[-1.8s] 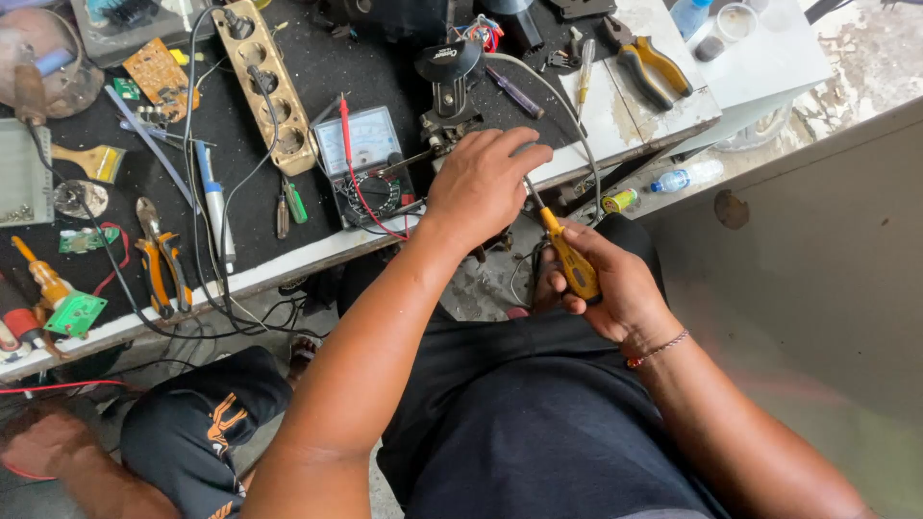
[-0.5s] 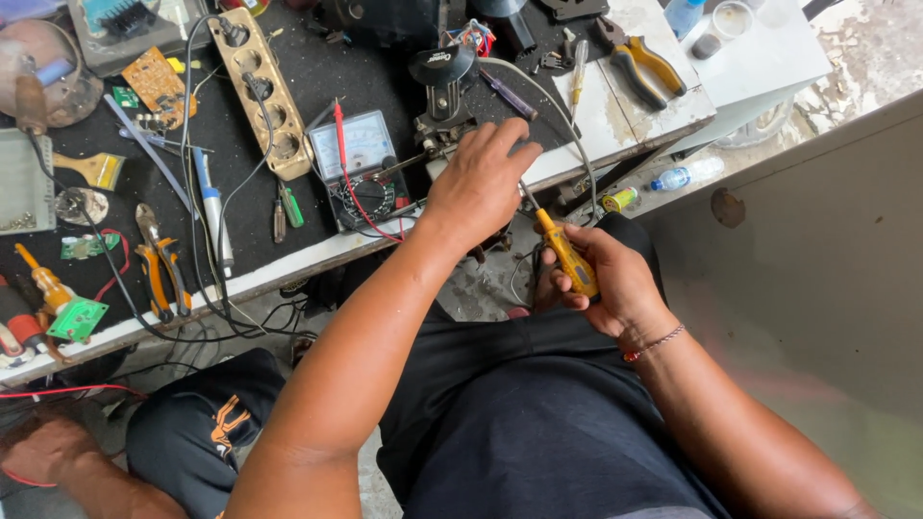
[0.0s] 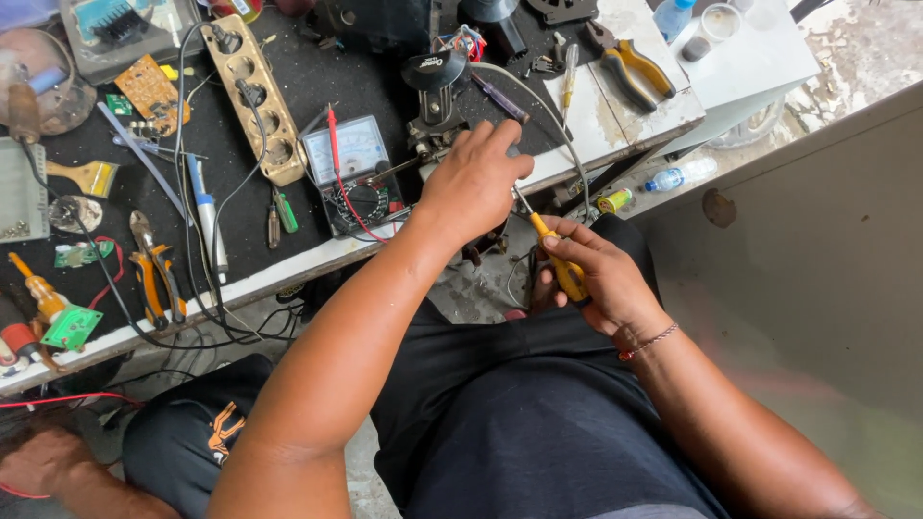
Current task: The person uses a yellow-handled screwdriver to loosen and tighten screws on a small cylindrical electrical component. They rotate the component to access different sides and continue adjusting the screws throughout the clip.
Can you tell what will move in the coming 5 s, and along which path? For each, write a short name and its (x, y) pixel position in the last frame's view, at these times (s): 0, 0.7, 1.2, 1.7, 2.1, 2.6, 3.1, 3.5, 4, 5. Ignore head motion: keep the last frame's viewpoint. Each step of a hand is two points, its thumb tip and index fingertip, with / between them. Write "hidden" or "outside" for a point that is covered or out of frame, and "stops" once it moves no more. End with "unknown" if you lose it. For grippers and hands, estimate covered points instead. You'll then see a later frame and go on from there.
yellow-handled screwdriver: (552, 248) (553, 251) (588, 236) (565, 206) (544, 190) (539, 183) (541, 178) (591, 109) (573, 61) (527, 120)
silver cylindrical fan motor with black bracket: (456, 159) (456, 160) (454, 167) (454, 166) (454, 166) (468, 166) (471, 164) (471, 163) (465, 157) (453, 190)
left hand: (506, 183)/(517, 179) (510, 179)/(520, 178) (521, 170)/(512, 178) (517, 172)/(522, 163) (512, 170)/(514, 163) (513, 187)/(504, 176) (517, 187)/(515, 173) (512, 181)/(514, 170) (504, 164)/(504, 154) (449, 246)/(446, 261)
right hand: (545, 241)/(537, 224) (536, 254)/(534, 237) (577, 238)/(573, 224) (546, 206)/(543, 196) (524, 190)/(523, 184) (522, 184)/(517, 176) (527, 176)/(522, 171) (556, 127)/(574, 114) (549, 75)/(561, 68) (500, 152)/(509, 127)

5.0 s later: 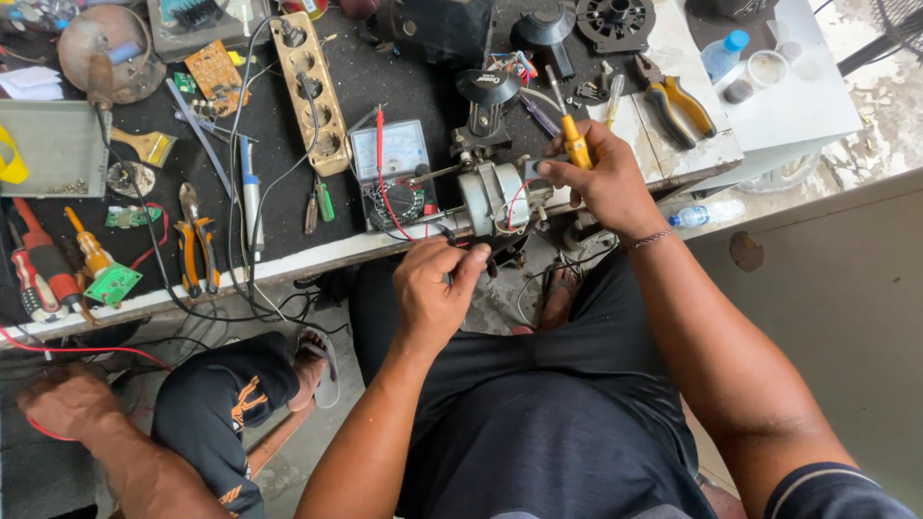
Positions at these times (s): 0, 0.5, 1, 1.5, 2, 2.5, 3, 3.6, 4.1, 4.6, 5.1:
yellow-handled screwdriver: (573, 140) (592, 209) (571, 182) (578, 193) (578, 189) (566, 191) (549, 190) (565, 213) (570, 213) (567, 211) (564, 209)
silver cylindrical fan motor with black bracket: (493, 198) (503, 194) (502, 192) (507, 198) (511, 191) (500, 182) (490, 169) stops
left hand: (484, 250)/(479, 264) (521, 213)/(485, 169) (521, 213)/(474, 161) (519, 219)/(484, 165) (515, 209)/(487, 154) (499, 203)/(482, 147) (479, 189)/(480, 133) (521, 192)/(480, 122) (522, 201)/(481, 124) (532, 196)/(483, 124) (529, 194)/(482, 126)
right hand: (543, 167)/(554, 144) (567, 222)/(575, 213) (544, 189)/(553, 191) (552, 204)/(559, 201) (551, 199)/(559, 190) (538, 203)/(547, 190) (518, 203)/(529, 190) (559, 227)/(556, 202) stops

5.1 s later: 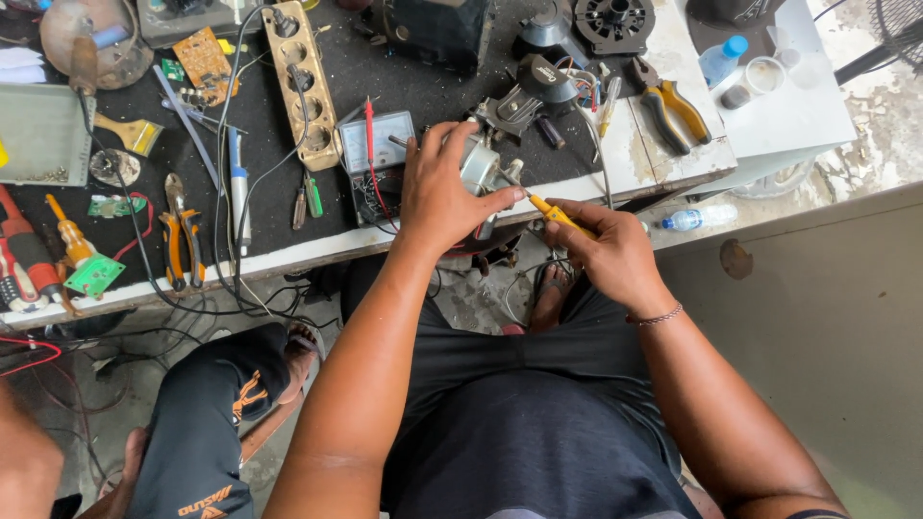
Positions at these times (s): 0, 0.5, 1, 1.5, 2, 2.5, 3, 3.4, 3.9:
yellow-handled screwdriver: (554, 213) (560, 199) stops
right hand: (553, 227)/(552, 205) (561, 204)/(550, 193) (545, 209)/(542, 184) (576, 203)/(571, 187) (569, 202)/(568, 185) (575, 195)/(563, 200) (567, 203)/(553, 200) (563, 201)/(547, 193) (555, 216)/(554, 174)

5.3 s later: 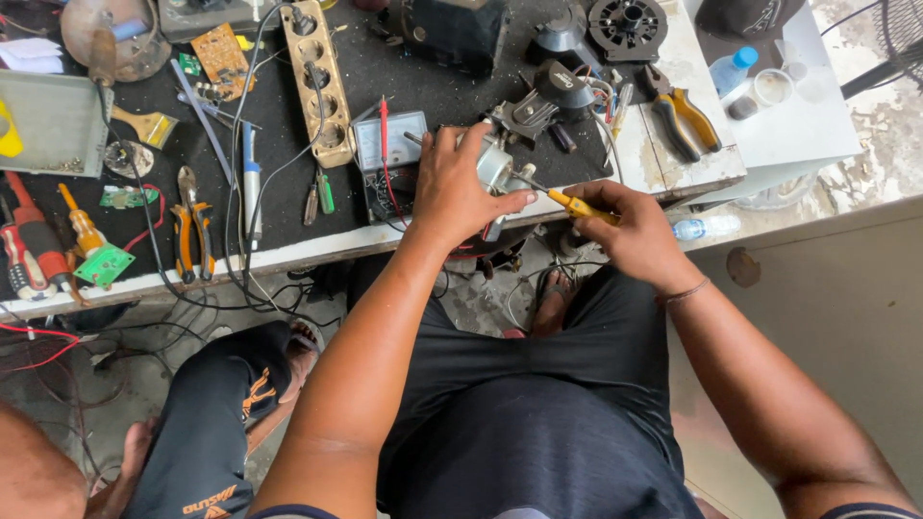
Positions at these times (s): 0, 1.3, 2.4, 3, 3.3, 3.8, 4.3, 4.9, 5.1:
yellow-handled screwdriver: (573, 205) (575, 205) (561, 239) (553, 240) (553, 243) (552, 239) (558, 230) (555, 230) (553, 241)
left hand: (528, 202)/(489, 127) (529, 202)/(488, 130) (484, 215)/(485, 122) (485, 213)/(491, 120) (485, 219)/(505, 122) (487, 213)/(507, 131) stops
right hand: (579, 224)/(570, 193) (579, 204)/(571, 200) (569, 251)/(564, 229) (559, 253)/(556, 234) (558, 246)/(547, 241) (543, 247)/(540, 226) (549, 243)/(553, 210) (551, 246)/(554, 221) (556, 235)/(548, 233)

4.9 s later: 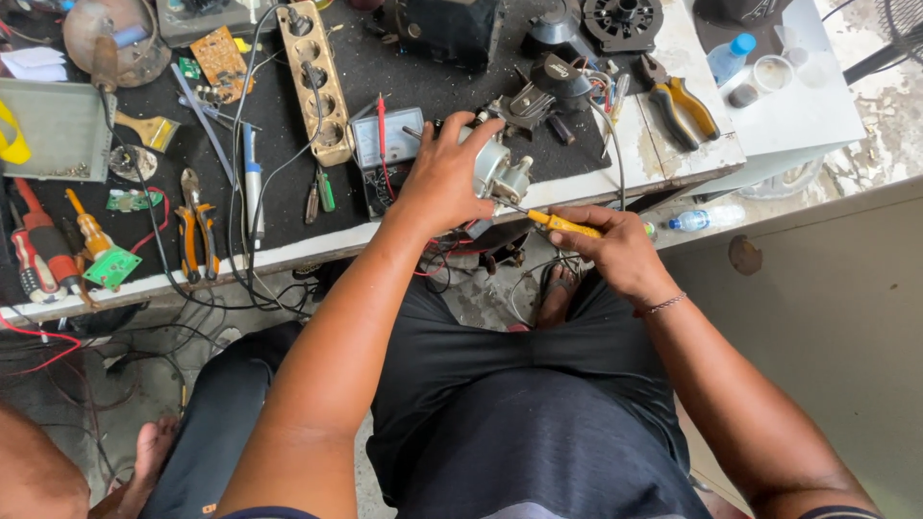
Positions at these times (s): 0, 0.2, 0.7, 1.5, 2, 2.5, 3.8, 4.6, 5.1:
yellow-handled screwdriver: (554, 222) (552, 233) (554, 225) (554, 226) (552, 231) (587, 212) (588, 147) (586, 160) (585, 165)
silver cylindrical fan motor with black bracket: (493, 167) (494, 166) (493, 168) (493, 167) (492, 166) (507, 156) (511, 158) (519, 186) (517, 188)
left hand: (485, 209)/(502, 124) (485, 208)/(504, 123) (486, 209)/(502, 124) (486, 210)/(502, 123) (486, 211)/(502, 123) (500, 197)/(505, 111) (531, 162)/(494, 132) (532, 203)/(495, 159) (549, 247)/(494, 152)
right hand: (550, 238)/(553, 213) (555, 226)/(547, 225) (550, 237)/(548, 210) (558, 234)/(558, 214) (557, 236)/(552, 227) (589, 219)/(582, 211) (589, 157)/(583, 143) (591, 169)/(584, 160) (586, 172)/(578, 161)

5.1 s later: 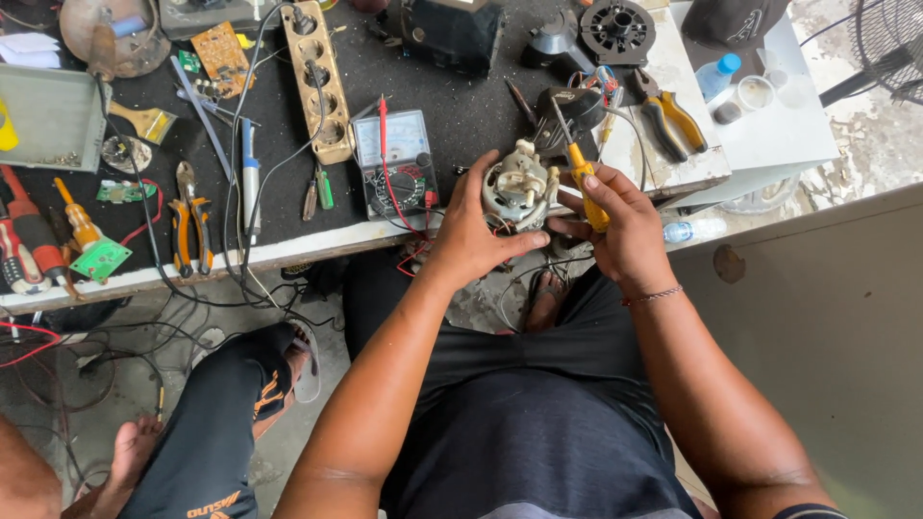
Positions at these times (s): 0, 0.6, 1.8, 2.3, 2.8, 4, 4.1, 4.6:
yellow-handled screwdriver: (583, 170) (627, 145) (587, 85) (583, 83) (582, 81) (570, 89) (569, 92) (560, 87)
left hand: (547, 248)/(494, 155) (542, 229)/(498, 153) (540, 218)/(501, 152) (538, 217)/(500, 152) (539, 219)/(501, 153) (544, 223)/(504, 150) (551, 225)/(502, 151) (539, 211)/(503, 152)
right hand: (584, 177)/(575, 166) (634, 172)/(641, 135) (584, 56)/(616, 12) (577, 49)/(607, 9) (575, 44)/(604, 4) (554, 45)/(565, 26) (542, 49)/(561, 28) (523, 55)/(554, 20)

